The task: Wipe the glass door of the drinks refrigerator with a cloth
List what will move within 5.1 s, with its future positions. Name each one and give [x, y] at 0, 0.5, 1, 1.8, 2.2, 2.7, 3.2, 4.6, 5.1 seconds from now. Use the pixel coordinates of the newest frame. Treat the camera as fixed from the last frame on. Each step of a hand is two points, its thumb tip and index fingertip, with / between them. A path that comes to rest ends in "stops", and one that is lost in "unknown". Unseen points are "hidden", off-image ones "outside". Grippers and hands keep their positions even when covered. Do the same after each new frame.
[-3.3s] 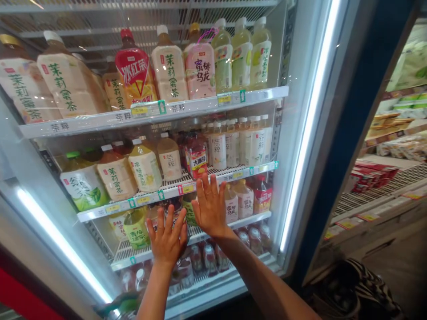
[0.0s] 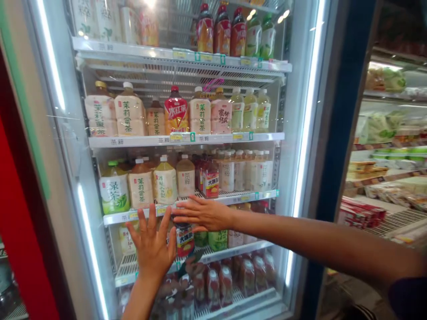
left hand: [174, 228]/[170, 210] [182, 236]/[181, 215] [197, 87]/[211, 44] outside outside outside outside outside outside
right hand: [188, 225]/[172, 210] [200, 213]/[185, 201] [216, 108]/[201, 85] outside outside outside outside outside outside

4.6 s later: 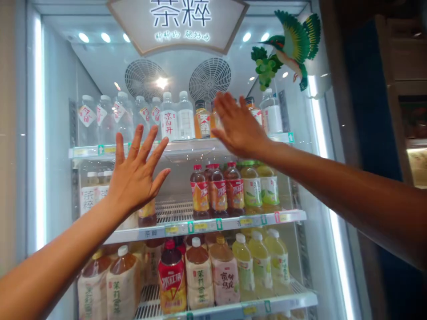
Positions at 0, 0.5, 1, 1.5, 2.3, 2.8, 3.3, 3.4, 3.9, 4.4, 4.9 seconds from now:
small white wiping cloth: hidden hidden hidden hidden hidden hidden [139, 218] [131, 232] hidden hidden hidden
left hand: [169, 170]/[168, 138] [101, 182]/[92, 146] [105, 247]/[86, 220] [165, 243]/[161, 217] [236, 241]/[243, 215] [176, 251]/[173, 224] [99, 256]/[85, 233] [97, 261]/[84, 237] [138, 286]/[97, 234] [173, 220]/[155, 193] [259, 227]/[267, 195]
right hand: [209, 134]/[210, 102] [126, 149]/[131, 118] [121, 227]/[115, 201] [191, 222]/[195, 198] [294, 226]/[306, 202] [219, 230]/[225, 204] [121, 239]/[116, 212] [118, 247]/[113, 220] [111, 235]/[105, 211] [255, 229]/[274, 198] [284, 226]/[311, 192]

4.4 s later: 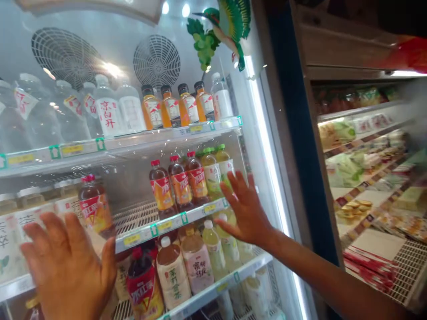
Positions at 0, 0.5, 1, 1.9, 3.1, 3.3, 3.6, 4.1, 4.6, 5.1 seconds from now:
left hand: [119, 237]/[75, 213] [216, 215]/[217, 182] [250, 215]/[255, 185] [236, 198]/[243, 168] [174, 238]/[158, 217] [181, 266]/[171, 243] [155, 278]/[138, 256] [115, 309]/[98, 283] [90, 302]/[62, 281] [138, 286]/[137, 256]
right hand: [212, 218]/[222, 185] [239, 207]/[254, 171] [255, 201]/[268, 170] [243, 203]/[258, 172] [228, 227]/[234, 206] [224, 228]/[229, 205] [200, 243]/[196, 218] [158, 263]/[152, 238] [146, 277]/[137, 253] [180, 264]/[183, 236]

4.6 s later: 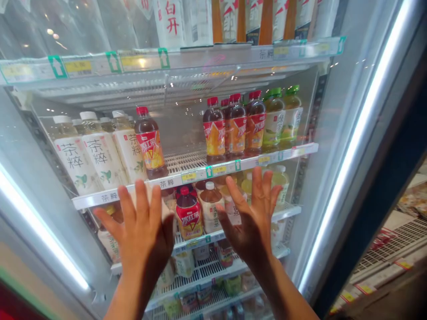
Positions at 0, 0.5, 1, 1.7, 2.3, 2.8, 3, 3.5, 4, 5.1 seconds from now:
left hand: [168, 217]/[159, 194] [210, 211]/[222, 184] [269, 201]/[288, 177] [318, 127]/[343, 88] [273, 131]/[297, 97] [148, 46]/outside [152, 139]/[168, 89] [111, 143]/[119, 96] [171, 80]/[193, 21] [315, 108]/[362, 55]
right hand: [220, 205]/[229, 179] [251, 198]/[272, 171] [301, 182]/[322, 156] [336, 161]/[369, 136] [310, 134]/[320, 99] [244, 92]/[241, 21] [198, 106]/[181, 34] [167, 110]/[141, 33] [249, 83]/outside [368, 79]/outside

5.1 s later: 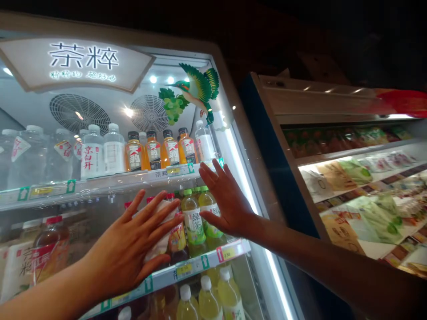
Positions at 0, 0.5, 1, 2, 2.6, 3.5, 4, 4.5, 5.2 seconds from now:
left hand: [167, 238]/[182, 202] [144, 279]/[165, 243] outside/[30, 288] outside [191, 310]/[194, 267] outside unknown
right hand: [197, 216]/[201, 169] [166, 259]/[155, 213] outside/[114, 269] outside/[138, 302] [226, 297]/[235, 261] outside/[142, 302] outside outside outside

